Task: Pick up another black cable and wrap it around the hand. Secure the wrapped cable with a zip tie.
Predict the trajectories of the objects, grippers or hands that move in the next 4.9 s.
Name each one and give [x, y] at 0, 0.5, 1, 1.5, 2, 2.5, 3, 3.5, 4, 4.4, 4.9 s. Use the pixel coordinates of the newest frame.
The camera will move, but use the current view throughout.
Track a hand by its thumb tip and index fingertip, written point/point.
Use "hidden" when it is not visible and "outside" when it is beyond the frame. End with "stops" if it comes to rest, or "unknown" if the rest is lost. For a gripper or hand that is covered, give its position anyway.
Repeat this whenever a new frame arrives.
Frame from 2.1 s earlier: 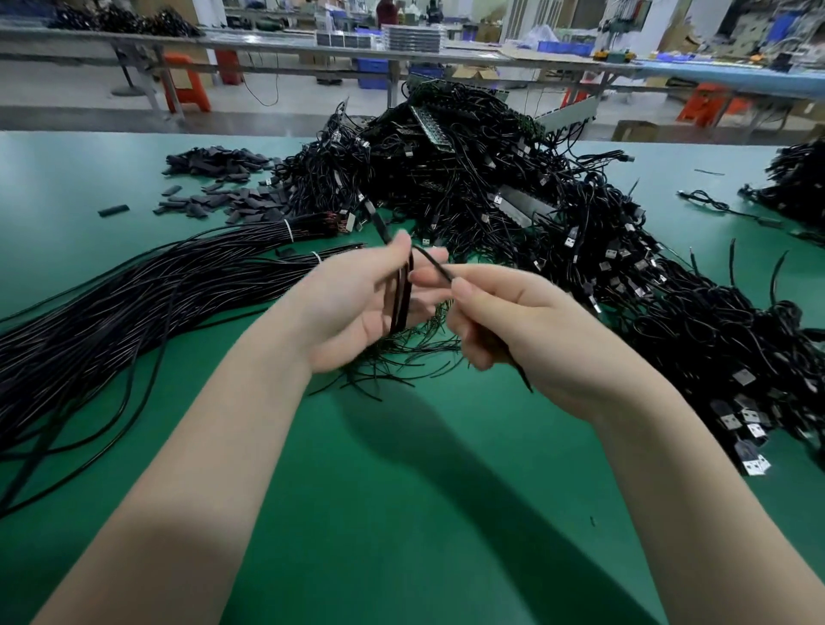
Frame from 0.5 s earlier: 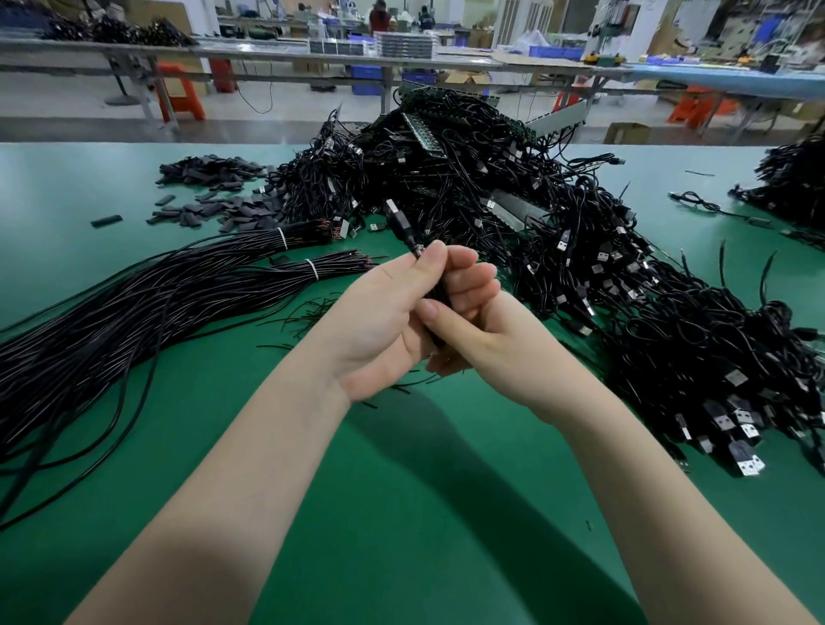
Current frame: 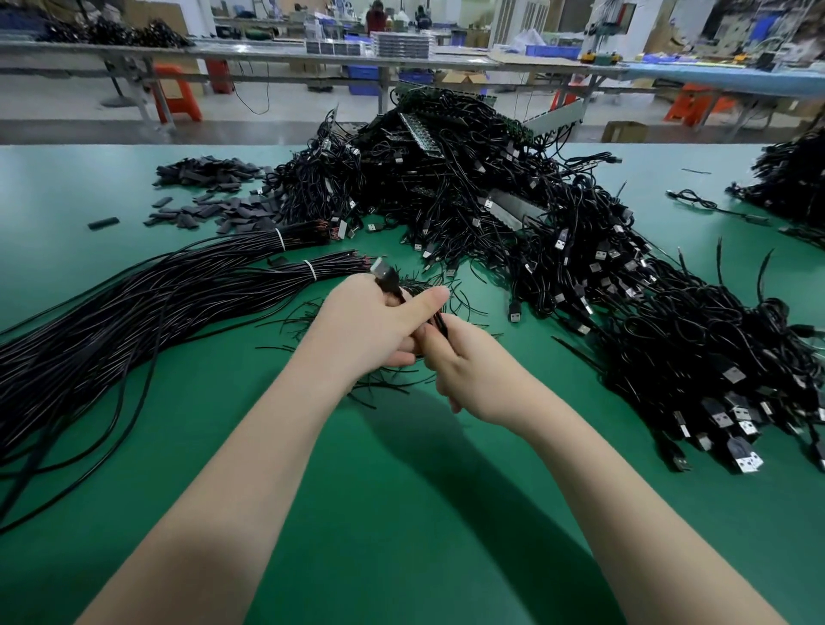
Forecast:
black USB cable: [419, 307] [453, 387] [476, 392] [404, 333] [393, 323] [401, 325] [402, 326] [421, 349] [443, 362] [462, 379] [439, 338]
thin black tie: hidden hidden hidden hidden hidden [468, 341] [480, 325] [418, 341] [431, 354] [440, 370] [448, 357]
left hand: [445, 287]/[429, 322] [467, 413]/[493, 366] [447, 386]/[447, 388] [403, 343]/[397, 377] [389, 335]/[401, 355] [396, 338]/[409, 355] [396, 338]/[409, 356] [422, 348]/[414, 376] [443, 363]/[431, 379] [453, 377]/[439, 373] [440, 347]/[456, 367]
right hand: [417, 317]/[423, 350] [454, 392]/[464, 417] [465, 370]/[474, 406] [482, 335]/[486, 330] [486, 328]/[485, 323] [491, 339]/[490, 340] [497, 308]/[498, 310] [438, 345]/[437, 347] [436, 342]/[442, 339] [431, 366]/[443, 365] [438, 344]/[442, 359]

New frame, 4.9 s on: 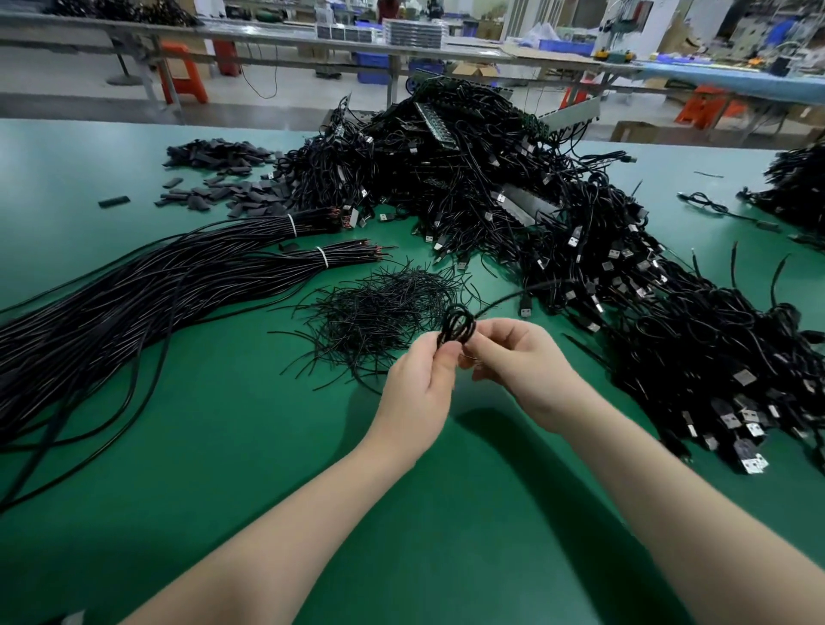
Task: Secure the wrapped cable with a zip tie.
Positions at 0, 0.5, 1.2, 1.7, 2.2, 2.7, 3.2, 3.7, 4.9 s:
black USB cable: [454, 329] [430, 322] [435, 323] [439, 318] [429, 324] [438, 328] [435, 325] [430, 329] [418, 348]
thin black tie: [463, 348] [436, 336] [436, 341] [438, 337] [442, 340] [444, 344] [439, 338] [440, 330] [430, 324]
left hand: [456, 338]/[471, 358] [422, 327]/[422, 317] [425, 330]/[439, 326] [431, 324]/[433, 341] [437, 324]/[424, 346] [437, 335]/[437, 336] [436, 331]/[434, 342] [432, 326]/[443, 330] [419, 320]/[440, 329]
right hand: [453, 335]/[456, 350] [435, 335]/[432, 344] [428, 343]/[424, 364] [435, 340]/[438, 350] [435, 344]/[434, 357] [434, 354]/[437, 360] [436, 347]/[435, 348] [434, 337]/[439, 344] [433, 327]/[434, 322]

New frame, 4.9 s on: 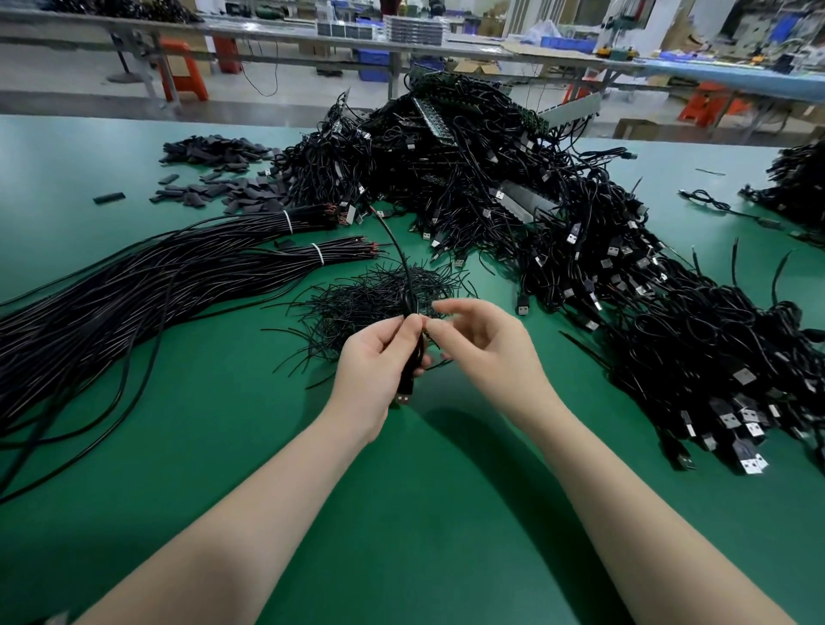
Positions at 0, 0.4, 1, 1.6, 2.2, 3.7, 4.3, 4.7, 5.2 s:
black USB cable: [412, 345] [426, 322] [431, 319] [427, 317] [411, 347] [421, 332] [434, 326] [416, 341] [437, 327]
thin black tie: [424, 321] [439, 329] [444, 324] [436, 325] [431, 325] [432, 321] [446, 332] [433, 320] [450, 332]
left hand: [414, 317]/[434, 326] [434, 326]/[446, 324] [441, 324]/[448, 314] [437, 320]/[445, 310] [438, 315]/[439, 334] [427, 318]/[432, 310] [447, 329]/[449, 317] [424, 313]/[427, 313] [448, 335]/[448, 317]
right hand: [427, 324]/[429, 319] [438, 338]/[428, 339] [439, 330]/[440, 332] [433, 329]/[432, 337] [443, 327]/[440, 323] [436, 329]/[431, 314] [437, 340]/[443, 346] [449, 323]/[441, 317] [441, 333]/[446, 341]

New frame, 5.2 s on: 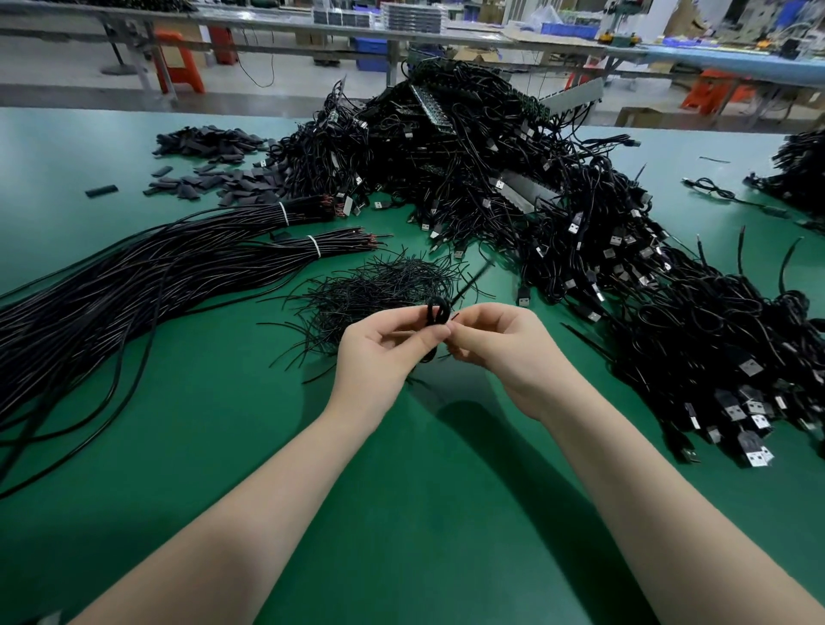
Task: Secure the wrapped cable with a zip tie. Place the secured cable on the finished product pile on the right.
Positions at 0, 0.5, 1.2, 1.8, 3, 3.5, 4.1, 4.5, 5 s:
black USB cable: [436, 320] [413, 331] [421, 340] [430, 343] hidden hidden hidden hidden hidden
thin black tie: [449, 325] [426, 314] [436, 319] [432, 332] hidden hidden hidden hidden hidden
black USB cable: hidden hidden hidden hidden hidden hidden [171, 249] [15, 45] [217, 272]
left hand: [447, 328]/[446, 310] [422, 306]/[420, 294] [428, 311]/[426, 308] [430, 314]/[452, 332] [420, 320]/[445, 327] [227, 235]/[232, 216] [170, 258]/[168, 262] outside/[2, 83] [195, 287]/[197, 264]
right hand: [439, 326]/[444, 334] [442, 312]/[430, 313] [445, 320]/[444, 324] [429, 336]/[436, 330] [824, 184]/[791, 230] [525, 318]/[526, 285] [471, 352]/[463, 349] [473, 356]/[464, 350] [241, 260]/[235, 236]

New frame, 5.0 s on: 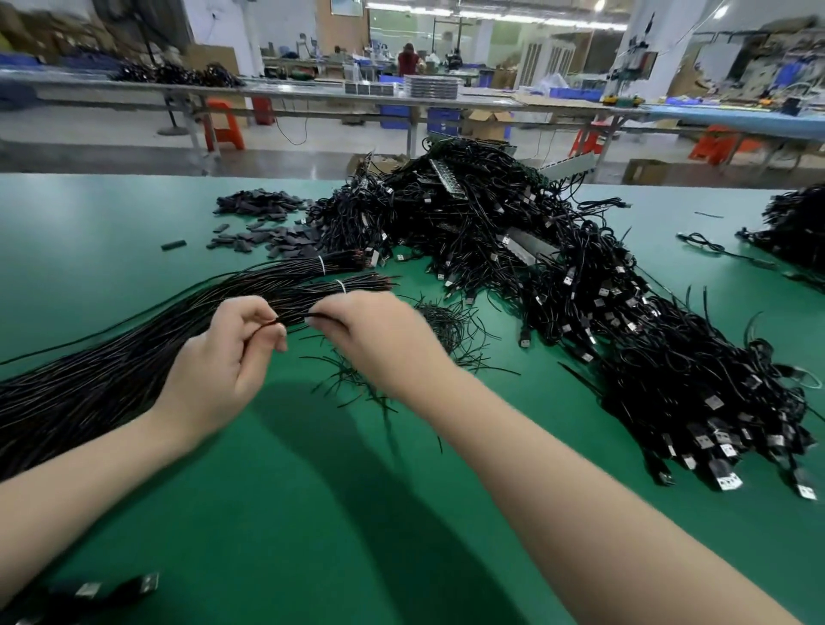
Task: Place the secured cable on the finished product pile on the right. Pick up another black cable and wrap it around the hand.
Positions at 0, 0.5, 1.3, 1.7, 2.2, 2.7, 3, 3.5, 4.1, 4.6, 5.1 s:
black USB cable: [291, 318] [386, 286] [489, 288] [437, 361] [428, 297] [404, 311] [419, 310] [430, 292] [434, 318] [412, 363] [432, 289]
left hand: [277, 329]/[281, 313] [187, 377]/[185, 393] [478, 274]/[465, 274] [449, 259]/[486, 284] [407, 232]/[453, 270] [419, 246]/[461, 286] [435, 255]/[474, 287] [423, 247]/[469, 256] [457, 291]/[482, 311] [464, 330]/[477, 375] [429, 234]/[477, 249]
right hand: [308, 310]/[301, 292] [691, 169]/[679, 183] [489, 318]/[486, 284] [428, 301]/[420, 325] [431, 304]/[419, 326] [399, 336]/[382, 354] [410, 356]/[412, 407] [447, 315]/[427, 339] [475, 297]/[451, 317] [477, 303]/[487, 340] [448, 317]/[433, 352]

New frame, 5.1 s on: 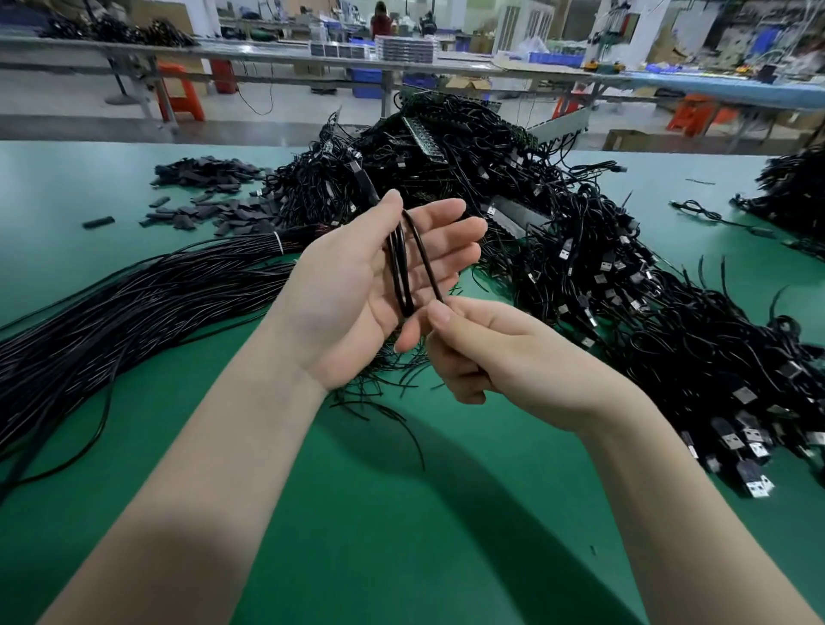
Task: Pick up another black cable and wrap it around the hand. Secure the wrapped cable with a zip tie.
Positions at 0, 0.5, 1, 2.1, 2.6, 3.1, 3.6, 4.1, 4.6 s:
black USB cable: [404, 268] [414, 289] [429, 291] [422, 369] [384, 325] [396, 347] [400, 351] [405, 367] [444, 372]
thin black tie: hidden hidden hidden hidden [423, 361] [449, 375] [446, 383] [443, 392] [446, 391]
left hand: [398, 192]/[463, 212] [422, 201]/[452, 238] [438, 239]/[456, 290] [409, 375]/[387, 377] [386, 335]/[397, 352] [405, 346]/[401, 375] [410, 349]/[413, 378] [415, 357]/[420, 386] [442, 370]/[431, 368]
right hand: [427, 305]/[407, 352] [410, 336]/[398, 359] [411, 307]/[415, 299] [461, 319]/[435, 378] [432, 348]/[429, 345] [416, 334]/[416, 331] [408, 327]/[412, 330] [403, 328]/[416, 334] [422, 350]/[438, 355]

